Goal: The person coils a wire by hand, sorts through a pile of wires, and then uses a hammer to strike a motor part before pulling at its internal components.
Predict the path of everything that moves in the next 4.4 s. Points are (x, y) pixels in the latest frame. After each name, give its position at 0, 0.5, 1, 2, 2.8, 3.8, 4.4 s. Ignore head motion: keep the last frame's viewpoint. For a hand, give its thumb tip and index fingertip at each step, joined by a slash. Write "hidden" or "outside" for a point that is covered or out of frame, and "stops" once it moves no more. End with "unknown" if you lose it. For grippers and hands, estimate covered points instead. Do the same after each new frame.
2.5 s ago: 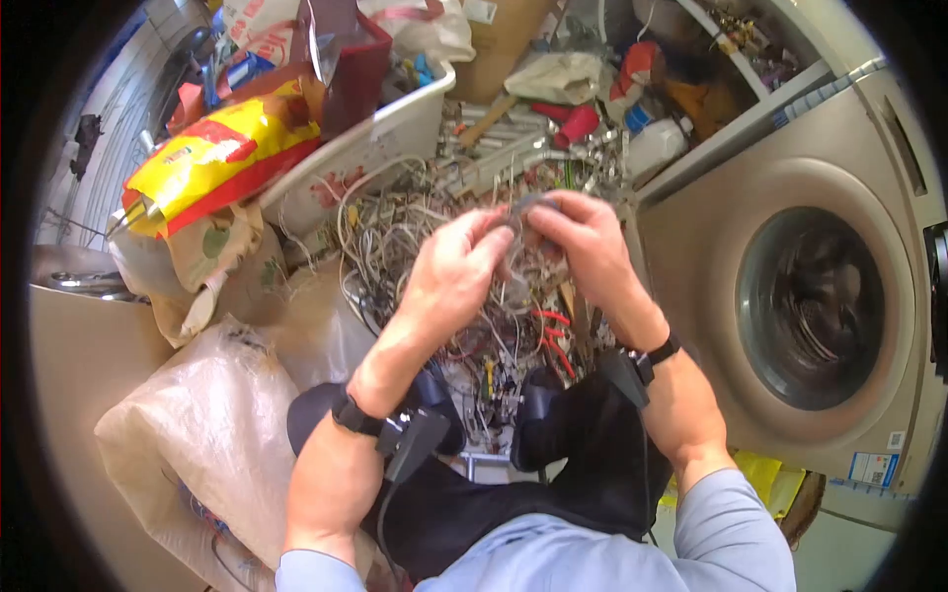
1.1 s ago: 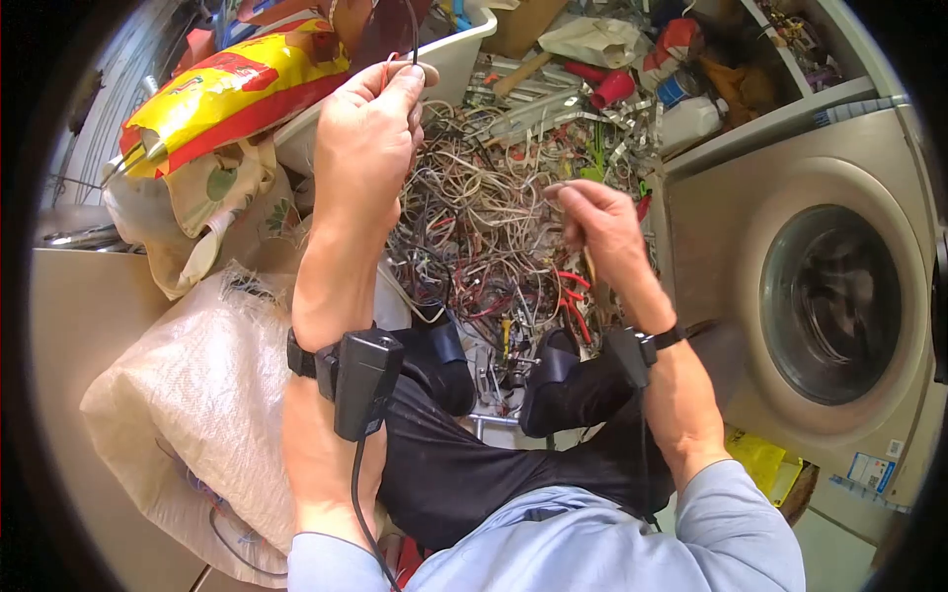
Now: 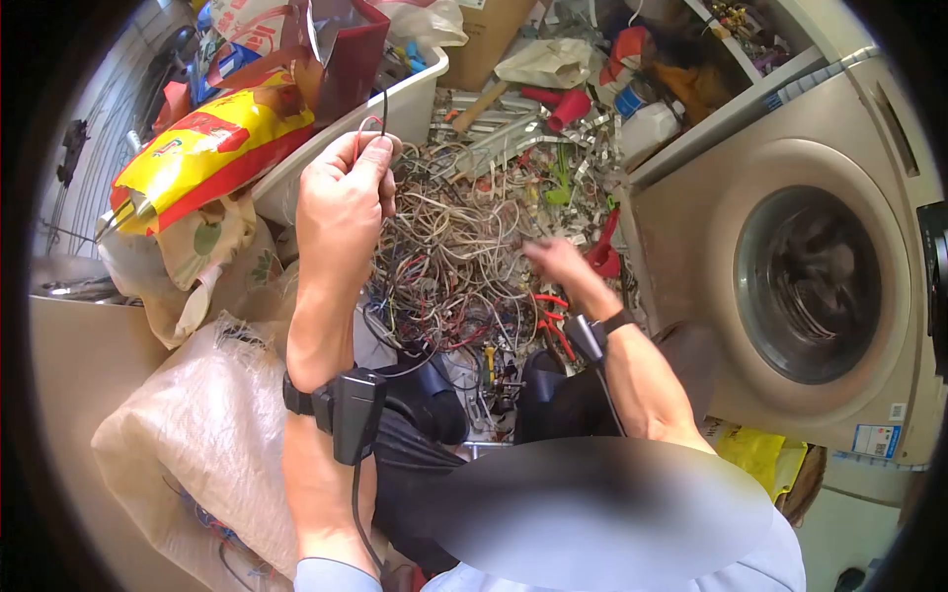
red and black wire bundle: (378, 133) (442, 130) (448, 131) (461, 144) (448, 163) (451, 171) (476, 192)
tangled pile of wires: (447, 259) (464, 235) (475, 224) (469, 234) (457, 254) (455, 244) (445, 210)
left hand: (388, 140)/(401, 151) (424, 142)/(433, 152) (432, 142)/(439, 150) (442, 143)/(447, 154) (436, 148)/(438, 154) (443, 171)/(444, 173) (466, 170)/(467, 184)
right hand: (524, 250)/(530, 254) (420, 300)/(419, 291) (439, 276)/(440, 277) (487, 292)/(485, 296) (493, 407)/(492, 396) (470, 322)/(487, 283) (501, 404)/(502, 399)

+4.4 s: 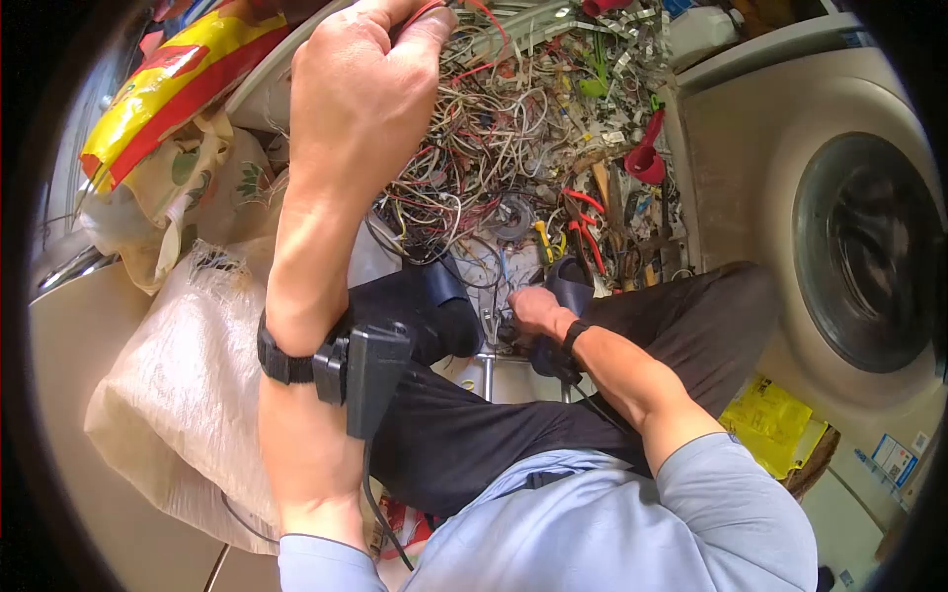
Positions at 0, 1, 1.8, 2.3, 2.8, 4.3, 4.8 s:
red and black wire bundle: (459, 27) (201, 504) outside hidden hidden hidden hidden
motor rotor with metal bracket: (510, 329) (633, 235) (741, 245) (673, 105) (610, 103) (612, 113) (609, 116)
left hand: (451, 10)/(457, 32) (222, 528)/(213, 518) (562, 90)/(589, 118) (618, 114)/(598, 70) (586, 162)/(571, 65) (585, 179)/(570, 95) (594, 190)/(566, 112)
right hand: (519, 317)/(520, 311) (641, 179)/(609, 154) (699, 226)/(707, 198) (685, 148)/(662, 108) (608, 145)/(594, 112) (623, 165)/(624, 128) (626, 163)/(630, 124)

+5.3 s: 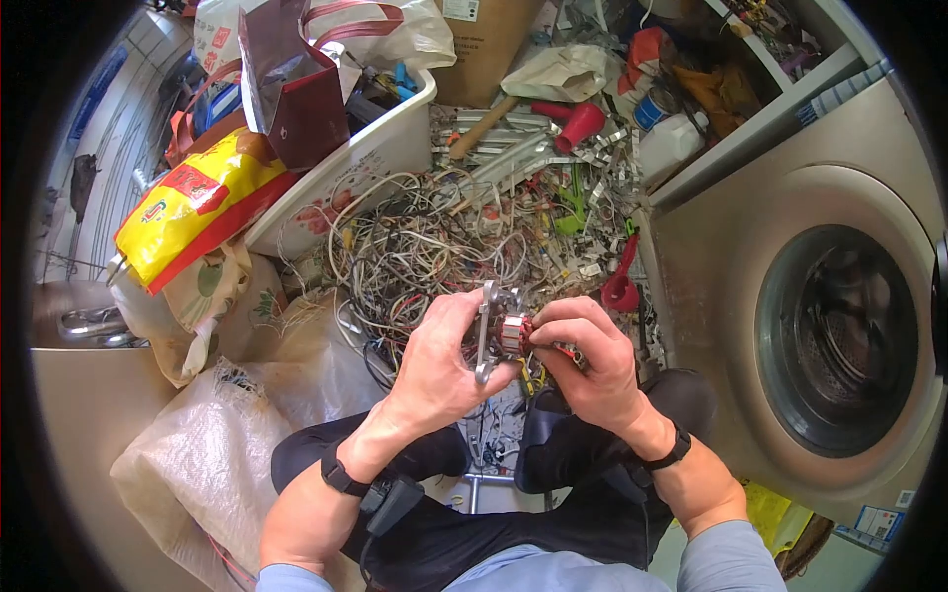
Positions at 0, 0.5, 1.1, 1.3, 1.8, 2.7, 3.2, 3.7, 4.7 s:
motor rotor with metal bracket: (507, 333) (508, 326) (510, 328) (509, 329) (500, 332) (494, 306) (472, 338) (549, 325) (569, 338)
claw hammer with wooden handle: hidden hidden hidden hidden hidden (638, 350) (638, 350) (646, 333) (638, 374)
left hand: (509, 366)/(493, 295) (512, 365)/(493, 293) (527, 367)/(502, 317) (525, 362)/(500, 324) (462, 276)/(491, 335) (492, 352)/(500, 311) (489, 358)/(478, 345) (555, 340)/(556, 338) (561, 342)/(559, 334)
right hand: (544, 354)/(541, 337) (543, 346)/(546, 307) (545, 338)/(541, 306) (543, 336)/(538, 303) (578, 296)/(568, 268) (578, 374)/(575, 363) (548, 352)/(563, 328) (592, 336)/(602, 328) (615, 413)/(625, 404)

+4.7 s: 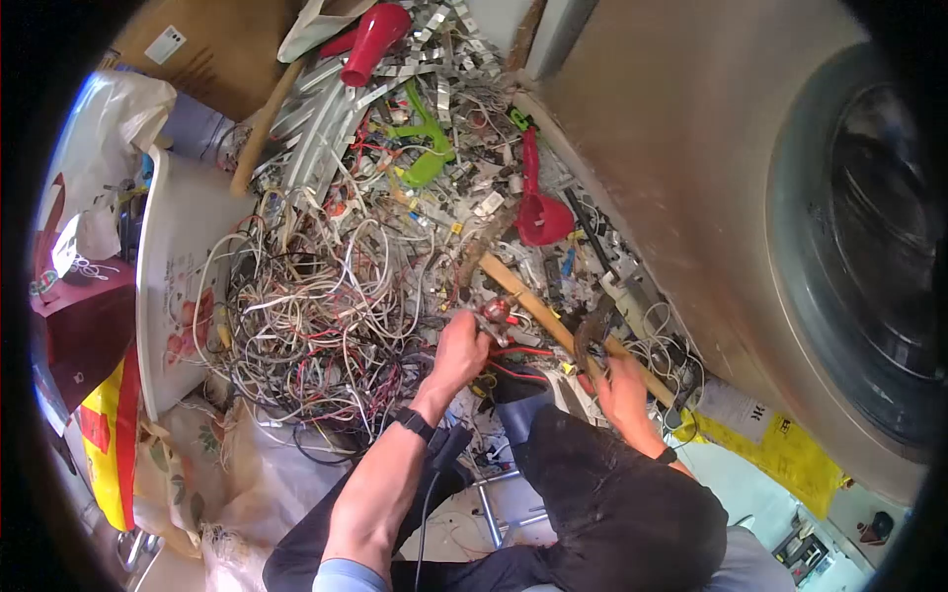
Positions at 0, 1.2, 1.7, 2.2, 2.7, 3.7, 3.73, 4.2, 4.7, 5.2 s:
motor rotor with metal bracket: (493, 317) (451, 293) (449, 294) (445, 294) (444, 296) (443, 296) (443, 297) (451, 302) (436, 298) (438, 265)
claw hammer with wooden handle: (595, 352) (545, 320) (453, 299) (419, 304) (448, 305) (369, 304) (386, 306) (504, 316) (458, 279) (475, 280)
left hand: (484, 328)/(479, 316) (439, 315)/(432, 306) (443, 316)/(432, 307) (440, 315)/(436, 311) (441, 319)/(439, 315) (438, 315)/(439, 313) (439, 315)/(440, 314) (451, 321)/(445, 320) (432, 325)/(428, 323) (440, 292)/(430, 283)
right hand: (595, 380)/(605, 362) (560, 348)/(553, 318) (511, 331)/(513, 304) (503, 320)/(515, 307) (515, 322)/(529, 306) (494, 320)/(479, 284) (497, 323)/(489, 289) (544, 332)/(556, 325) (499, 307)/(512, 300) (510, 317)/(523, 315)

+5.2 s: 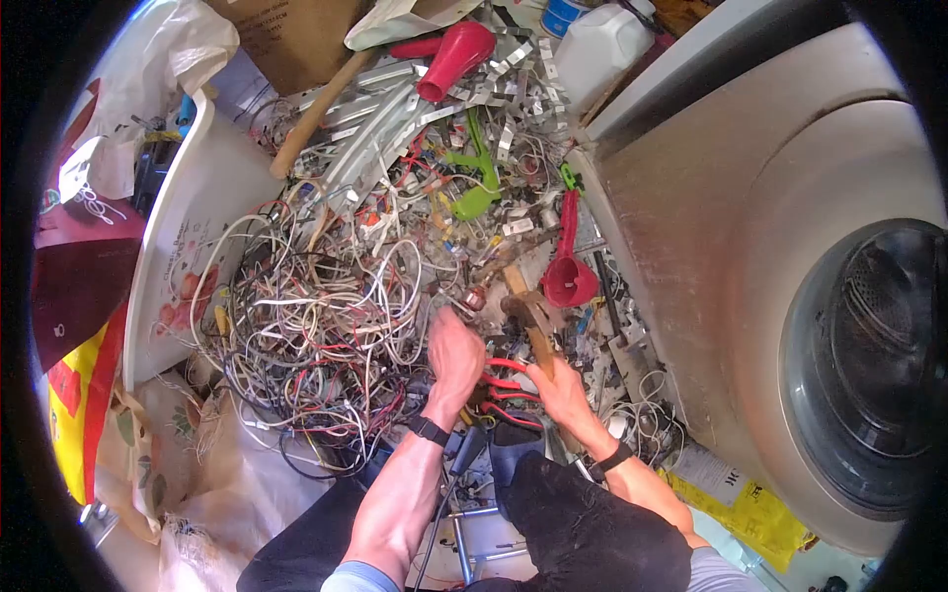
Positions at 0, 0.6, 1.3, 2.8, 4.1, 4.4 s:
claw hammer with wooden handle: (535, 336) (536, 343) (534, 317) (560, 276) (555, 311) (553, 330)
left hand: (465, 330)/(457, 318) (458, 318)/(447, 312) (453, 315)/(444, 312) (454, 321)/(444, 317) (464, 325)/(455, 320) (472, 329)/(463, 325)
right hand: (532, 366)/(541, 366) (536, 372)/(544, 369) (532, 355)/(541, 334) (543, 318)/(549, 307) (545, 353)/(558, 349) (553, 363)/(562, 356)

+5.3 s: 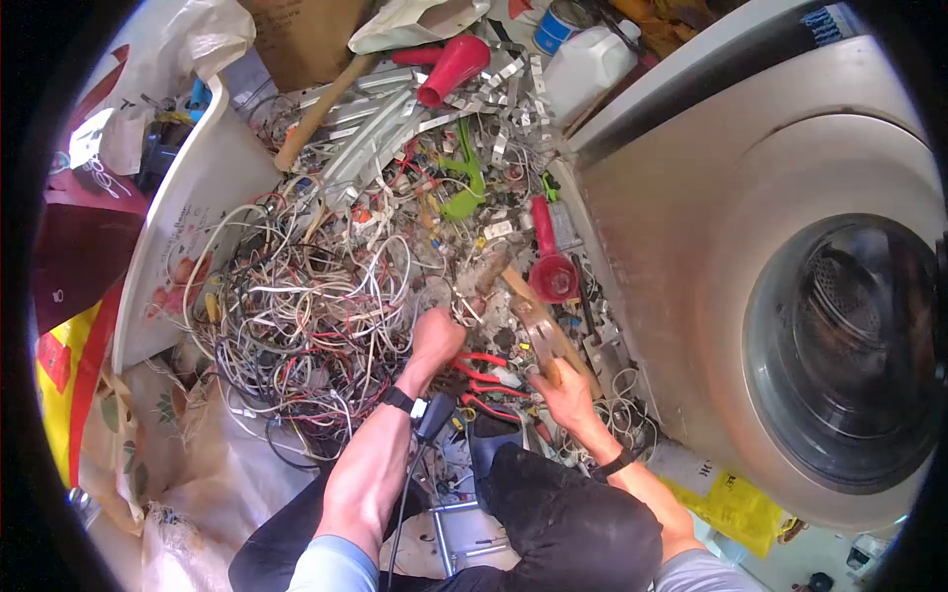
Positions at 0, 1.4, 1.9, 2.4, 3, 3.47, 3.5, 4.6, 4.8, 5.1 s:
motor rotor with metal bracket: (461, 309) (427, 351) outside outside (438, 578) outside outside outside outside outside
claw hammer with wooden handle: (542, 345) (544, 398) (546, 438) (548, 519) stops
left hand: (461, 320)/(450, 321) (404, 348)/(412, 330) outside outside/(362, 577) (423, 579)/(402, 537) outside outside outside outside outside/(487, 591)
right hand: (533, 377)/(543, 368) (539, 444)/(546, 440) outside outside outside/(477, 587) outside outside outside outside outside

